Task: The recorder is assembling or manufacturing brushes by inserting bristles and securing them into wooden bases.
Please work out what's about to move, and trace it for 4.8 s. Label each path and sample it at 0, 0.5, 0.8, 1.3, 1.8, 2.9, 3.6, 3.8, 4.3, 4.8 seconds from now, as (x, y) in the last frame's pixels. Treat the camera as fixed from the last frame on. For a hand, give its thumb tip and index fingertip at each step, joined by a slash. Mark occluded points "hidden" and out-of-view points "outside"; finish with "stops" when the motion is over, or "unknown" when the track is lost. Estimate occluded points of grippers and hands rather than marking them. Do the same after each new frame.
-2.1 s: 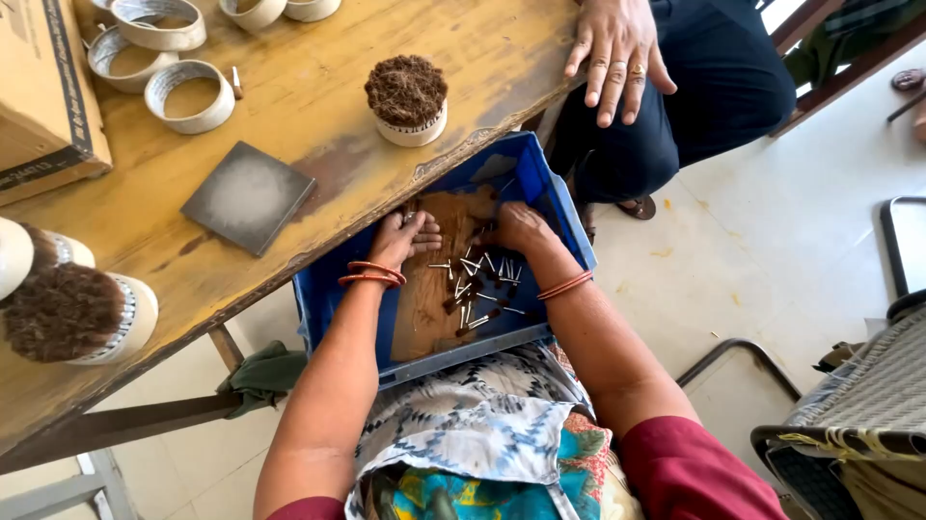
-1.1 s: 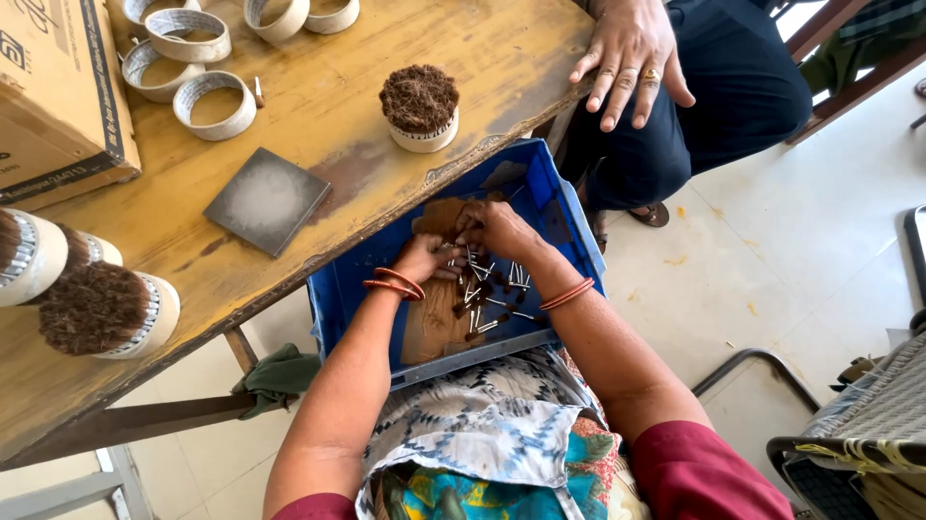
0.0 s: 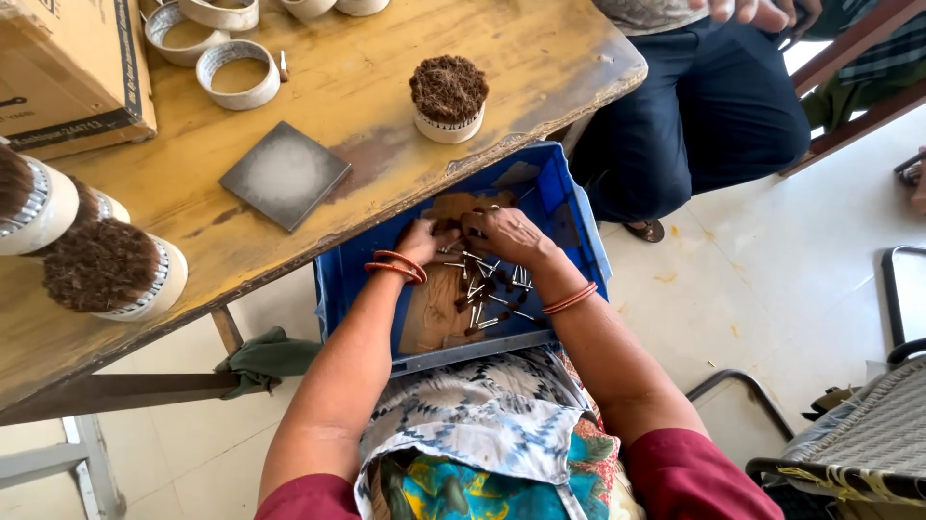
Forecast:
bunch of metal-ferrule brush tips: (447, 231) (426, 213) (434, 221) (438, 222) (436, 224) (439, 227) (439, 228) (435, 217) (458, 239) (458, 241)
left hand: (458, 234)/(461, 224) (442, 217)/(440, 210) (450, 229)/(452, 217) (457, 232)/(456, 224) (453, 234)/(448, 224) (455, 224)/(459, 222) (456, 225)/(457, 219) (452, 217)/(447, 210) (468, 248)/(469, 231) (468, 251)/(471, 237)
right hand: (471, 240)/(467, 226) (456, 260)/(459, 242) (480, 225)/(479, 213) (473, 211)/(472, 204) (482, 209)/(485, 197) (502, 215)/(492, 207) (479, 234)/(481, 229) (497, 276)/(502, 265) (476, 244)/(475, 234) (481, 253)/(480, 239)

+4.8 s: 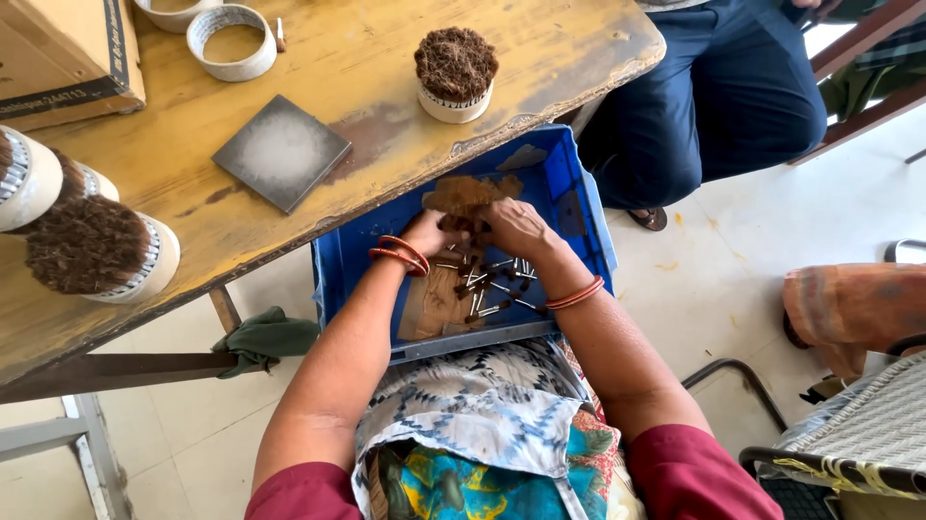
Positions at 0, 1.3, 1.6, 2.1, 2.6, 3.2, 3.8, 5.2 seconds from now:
bunch of metal-ferrule brush tips: (457, 227) (435, 202) (452, 221) (471, 234) hidden hidden hidden hidden
left hand: (468, 237)/(471, 224) (449, 206)/(450, 202) (467, 234)/(473, 216) (494, 220)/(508, 210) (508, 209)/(504, 163) (474, 105)/outside (486, 118)/outside (461, 112)/outside
right hand: (481, 241)/(480, 226) (467, 252)/(465, 237) (473, 220)/(473, 206) (462, 257)/(446, 195) (483, 202)/(484, 188) (502, 99)/(494, 98) (475, 88)/(450, 74) (433, 89)/(429, 5)

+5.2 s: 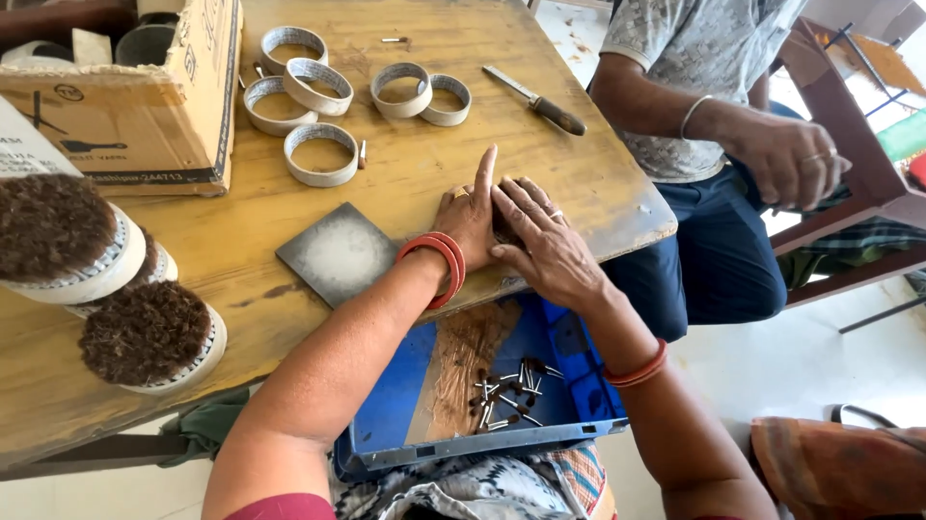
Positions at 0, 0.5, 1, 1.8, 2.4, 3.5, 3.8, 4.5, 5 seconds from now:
paper ring packed with brown bristle tips: (503, 228) (527, 230) stops
bunch of metal-ferrule brush tips: hidden hidden hidden hidden (481, 360) (478, 346) (470, 330) (466, 335) (470, 344)
left hand: (510, 255)/(486, 147) (560, 241)/(558, 195) (501, 357)/(496, 353) (498, 344)/(499, 355) (496, 341)/(496, 349) (467, 346)/(471, 341) (473, 334)/(477, 335) (478, 334)/(472, 334) (482, 344)/(479, 336)
right hand: (504, 243)/(513, 179) (528, 327)/(540, 334) (533, 365)/(539, 353) (523, 362)/(543, 374) (511, 339)/(520, 355) (507, 364)/(501, 353) (500, 383)/(505, 369) (488, 386)/(488, 377) (505, 358)/(502, 354)

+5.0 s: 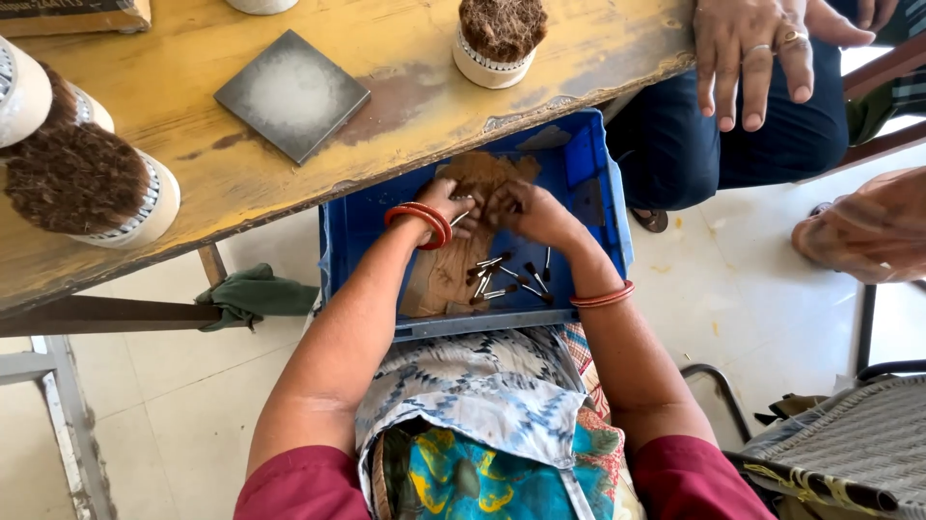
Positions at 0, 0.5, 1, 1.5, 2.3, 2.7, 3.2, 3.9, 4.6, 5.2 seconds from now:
paper ring packed with brown bristle tips: (499, 35) (499, 35) (499, 35) (499, 35) (499, 35) (499, 35) (499, 35) (499, 35) (499, 35) (521, 12)
bunch of metal-ferrule brush tips: (463, 202) (463, 192) (455, 179) (478, 221) (467, 204) (478, 198) (482, 195) (511, 209) hidden hidden
left hand: (476, 201)/(474, 195) (471, 193)/(471, 185) (467, 177)/(463, 182) (483, 234)/(482, 228) (473, 211)/(472, 208) (487, 202)/(493, 185) (494, 202)/(499, 214) (521, 225)/(525, 201) (505, 123)/(467, 85) (525, 87)/outside
right hand: (495, 211)/(492, 207) (504, 221)/(506, 207) (493, 239)/(495, 226) (495, 242)/(493, 224) (490, 262)/(490, 252) (500, 189)/(503, 186) (594, 109)/(599, 70) (499, 199)/(504, 189) (586, 106)/(580, 94) (546, 68)/(516, 51)

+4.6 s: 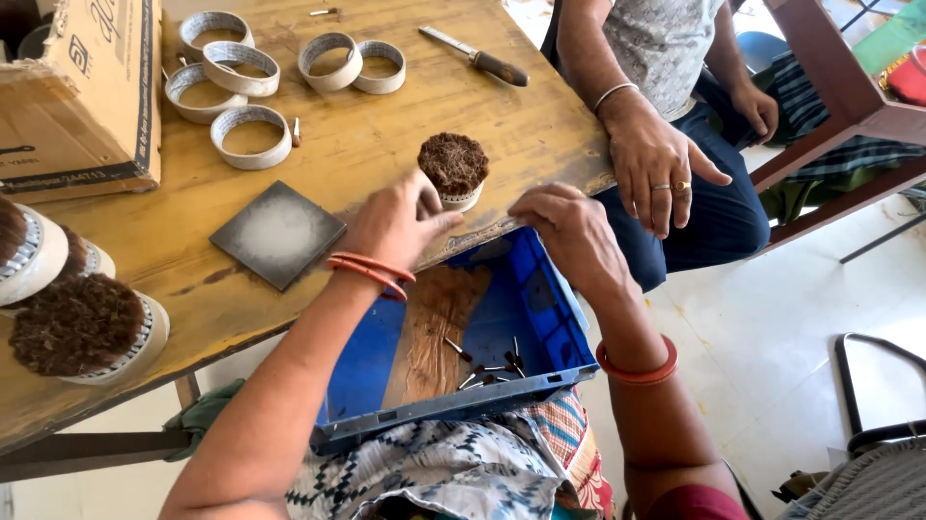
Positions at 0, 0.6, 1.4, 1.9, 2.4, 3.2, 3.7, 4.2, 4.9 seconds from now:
paper ring packed with brown bristle tips: (453, 170) (467, 152) (473, 163) (472, 171) (452, 167) (457, 156) (437, 166) (438, 173) (448, 181)
left hand: (464, 231)/(432, 204) (478, 203)/(451, 89) (483, 212)/(480, 123) (484, 215)/(479, 128) (482, 201)/(440, 88) (475, 205)/(420, 95) (467, 205)/(424, 105) (437, 199)/(427, 142) (458, 231)/(444, 140)
right hand: (522, 217)/(516, 209) (490, 191)/(465, 181) (489, 186)/(466, 172) (477, 201)/(465, 194) (431, 217)/(448, 130) (474, 155)/(493, 98) (427, 202)/(440, 125) (449, 203)/(446, 123) (472, 226)/(461, 160)

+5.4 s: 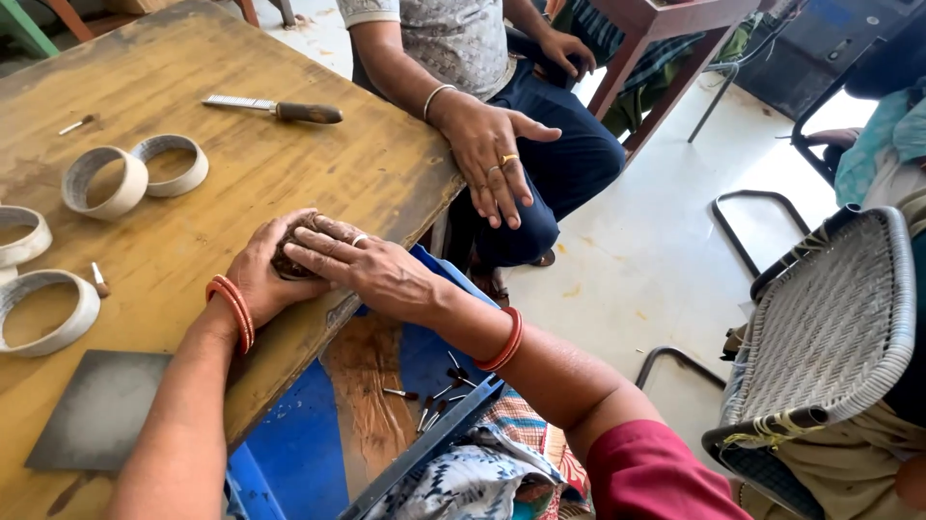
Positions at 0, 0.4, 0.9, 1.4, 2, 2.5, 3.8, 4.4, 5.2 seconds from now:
left hand: (328, 285)/(307, 207) (322, 276)/(302, 204) (332, 275)/(255, 188) (324, 258)/(266, 206) (390, 401)/(390, 377) (394, 370)/(389, 366) (19, 204)/(112, 172) (330, 284)/(282, 206) (338, 281)/(272, 203)
right hand: (335, 279)/(290, 245) (326, 277)/(282, 248) (289, 300)/(256, 236) (442, 355)/(458, 338) (424, 365)/(432, 353) (419, 361)/(414, 355) (376, 251)/(345, 253) (321, 262)/(307, 259) (318, 265)/(313, 264)

